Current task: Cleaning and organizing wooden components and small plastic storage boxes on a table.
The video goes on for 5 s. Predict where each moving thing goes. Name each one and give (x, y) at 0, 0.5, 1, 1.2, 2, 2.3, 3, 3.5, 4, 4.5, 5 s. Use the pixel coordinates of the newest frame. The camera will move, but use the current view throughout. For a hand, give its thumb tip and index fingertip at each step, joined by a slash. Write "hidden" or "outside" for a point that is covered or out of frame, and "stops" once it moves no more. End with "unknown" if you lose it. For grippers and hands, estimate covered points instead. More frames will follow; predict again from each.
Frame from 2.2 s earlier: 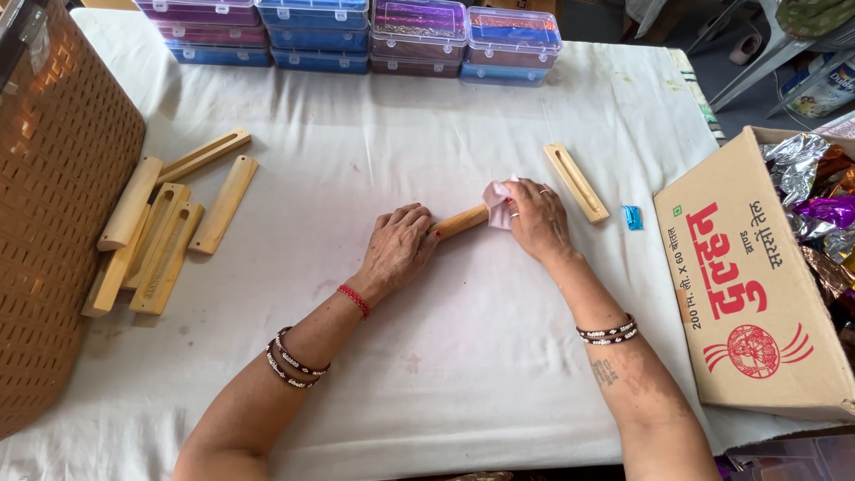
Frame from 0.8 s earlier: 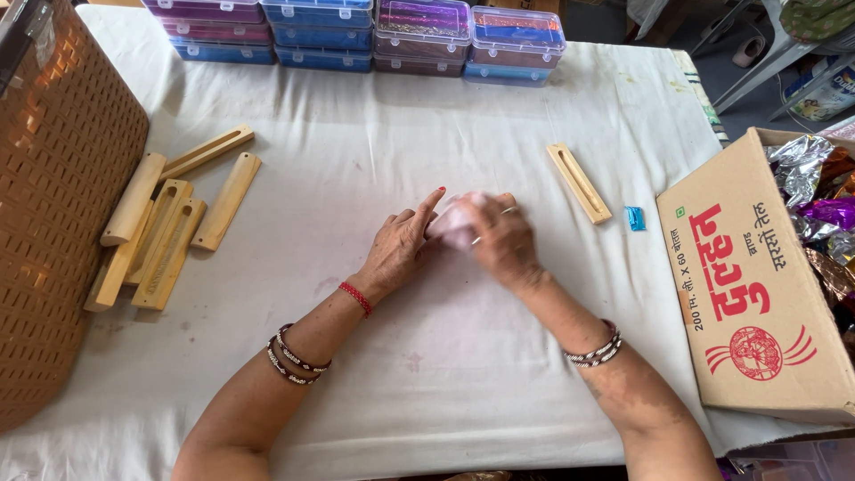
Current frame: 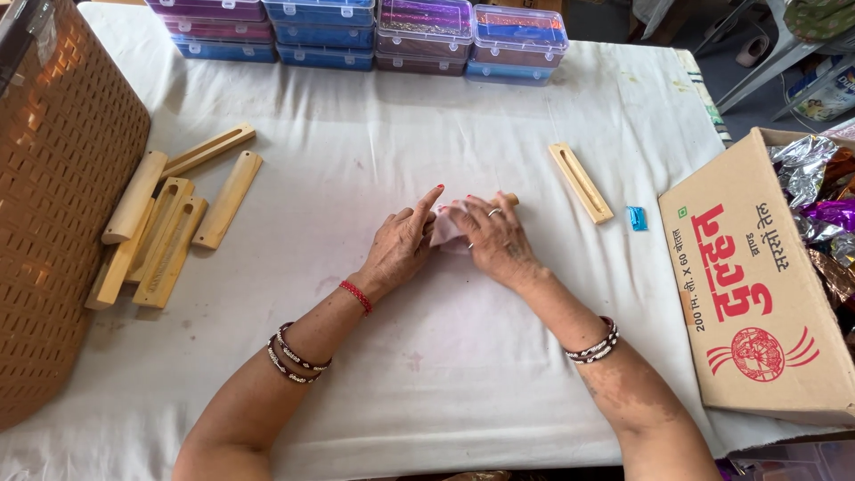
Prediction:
pink cloth: (452, 226) (500, 199) (439, 233) (487, 206) (510, 196) (444, 228) (450, 224) (490, 199) (514, 191) (470, 214) (487, 207)
left hand: (423, 236)/(437, 187) (444, 239)/(435, 205) (436, 252)/(439, 229) (438, 250)/(433, 230) (441, 248)/(434, 230) (439, 255)/(440, 223) (437, 251)/(438, 216) (445, 244)/(437, 225) (442, 239)/(435, 219) (436, 242)/(438, 228) (441, 248)/(437, 222)
right hand: (467, 232)/(450, 206) (515, 207)/(505, 183) (442, 249)/(432, 211) (482, 223)/(486, 195) (521, 203)/(518, 178) (464, 235)/(444, 208) (474, 237)/(452, 206) (493, 204)/(497, 175) (518, 197)/(521, 175) (461, 225)/(466, 186) (500, 211)/(491, 188)

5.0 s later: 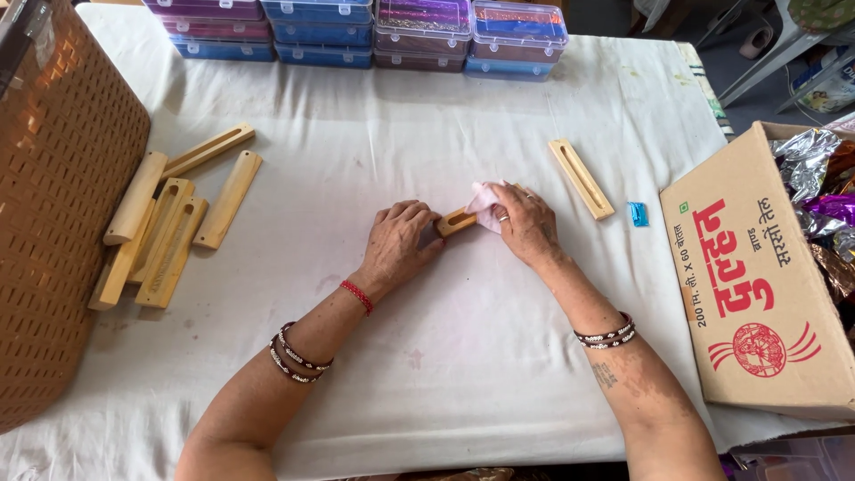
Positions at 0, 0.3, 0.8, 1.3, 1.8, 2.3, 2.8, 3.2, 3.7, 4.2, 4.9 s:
pink cloth: (486, 204) (474, 205) (515, 196) (470, 215) (445, 239) (504, 201) (497, 204) (499, 199) (473, 213) (443, 230) (444, 224)
left hand: (440, 246)/(436, 219) (444, 247)/(435, 221) (444, 245)/(435, 221) (438, 249)/(430, 223) (440, 254)/(427, 214) (442, 234)/(430, 227) (434, 210)/(429, 208) (449, 232)/(439, 227) (442, 219)/(450, 221) (442, 237)/(441, 216) (432, 247)/(438, 227)
right hand: (499, 208)/(490, 185) (480, 211)/(469, 188) (521, 203)/(510, 180) (464, 237)/(458, 192) (445, 250)/(442, 207) (524, 201)/(505, 177) (503, 196)/(498, 177) (508, 196)/(502, 174) (473, 229)/(461, 198) (453, 238)/(438, 211) (455, 240)/(441, 210)

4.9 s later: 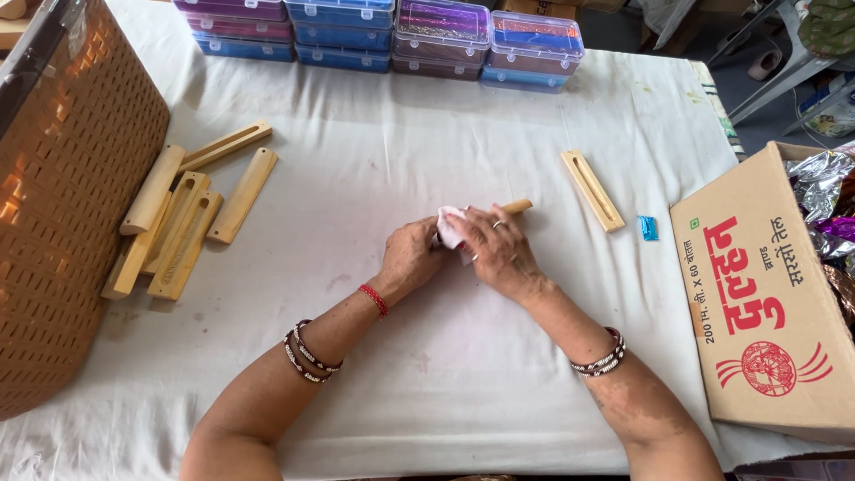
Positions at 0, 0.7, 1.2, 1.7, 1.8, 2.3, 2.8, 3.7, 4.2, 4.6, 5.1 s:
pale slotted wooden incense holder: (593, 190) (593, 190) (593, 190) (593, 190) (593, 190) (593, 190) (593, 190) (571, 182) (483, 239) (488, 240) (475, 220)
pink cloth: (453, 228) (457, 231) (571, 183) (494, 212) (516, 205) (489, 217) (464, 226) (576, 188) (504, 211) (531, 188) (488, 218)
left hand: (440, 251)/(447, 232) (451, 251)/(447, 238) (448, 244)/(447, 230) (448, 247)/(443, 230) (449, 246)/(445, 230) (448, 236)/(448, 224) (444, 246)/(446, 222) (456, 248)/(449, 205) (456, 243)/(443, 232) (458, 252)/(453, 228) (439, 234)/(438, 207)
right hand: (463, 245)/(450, 215) (461, 246)/(452, 218) (580, 182)/(587, 170) (498, 224)/(488, 198) (524, 215)/(513, 191) (486, 232)/(481, 199) (478, 236)/(462, 207) (580, 196)/(591, 175) (510, 217)/(508, 196) (538, 194)/(543, 168) (484, 229)/(485, 197)

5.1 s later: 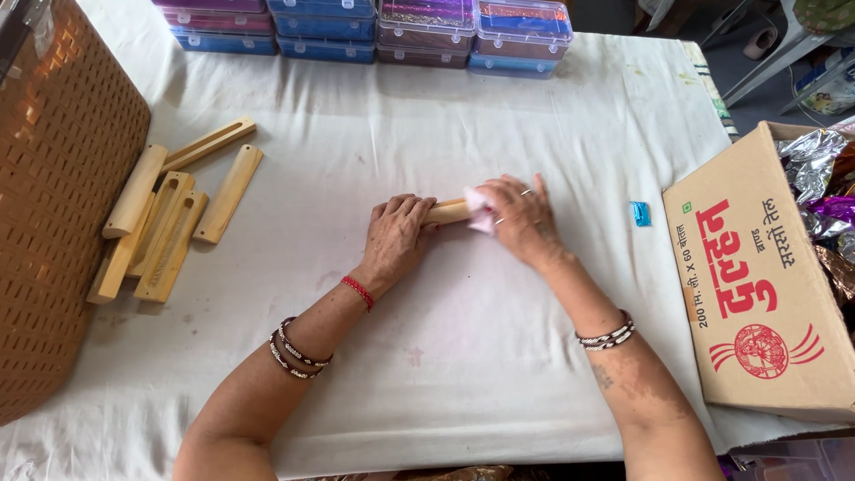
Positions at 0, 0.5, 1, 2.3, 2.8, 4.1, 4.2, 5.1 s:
slotted wooden incense holder: (468, 202) (473, 202) (463, 209) (470, 211) (544, 179) (482, 209) (482, 208) (477, 203)
pale slotted wooden incense holder: (468, 211) (474, 211) (467, 220) (472, 223) (536, 189) (485, 222) (484, 220) (479, 213)
pink cloth: (481, 208) (444, 224) (499, 193) (567, 179) (567, 179) (556, 167) (557, 166) (512, 176)
left hand: (434, 226)/(432, 199) (430, 241)/(433, 213) (443, 242)/(438, 213) (458, 238)/(465, 206) (450, 229)/(454, 189) (447, 227)/(442, 203) (448, 232)/(440, 202) (447, 227)/(437, 207)
right hand: (479, 220)/(479, 188) (466, 231)/(441, 203) (504, 191)/(505, 167) (485, 226)/(475, 198) (506, 194)/(518, 183) (542, 185)/(548, 157) (554, 187)/(555, 166) (529, 186)/(523, 172)

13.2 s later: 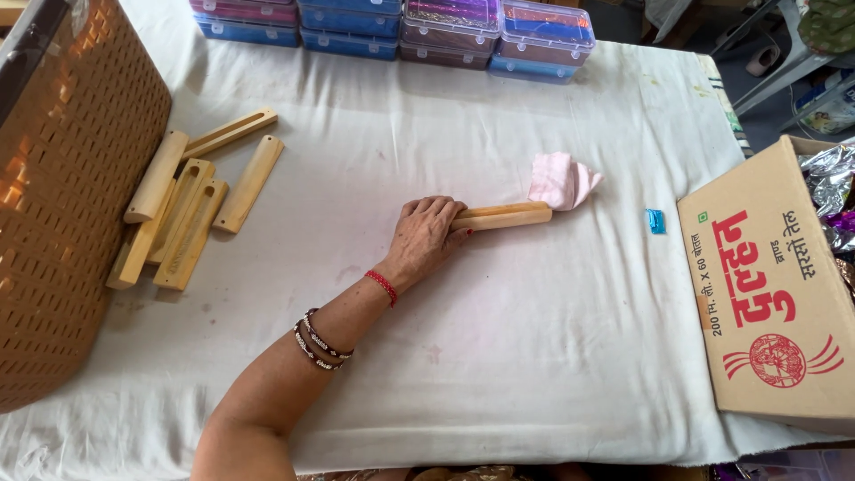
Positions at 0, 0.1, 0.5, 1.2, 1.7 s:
pink cloth: (562, 182) (562, 182) (562, 182) (548, 182) (460, 210)
left hand: (469, 232)/(462, 211) (469, 232)/(462, 211) (472, 232)/(463, 212) (466, 232)/(458, 211) (452, 240)/(459, 209)

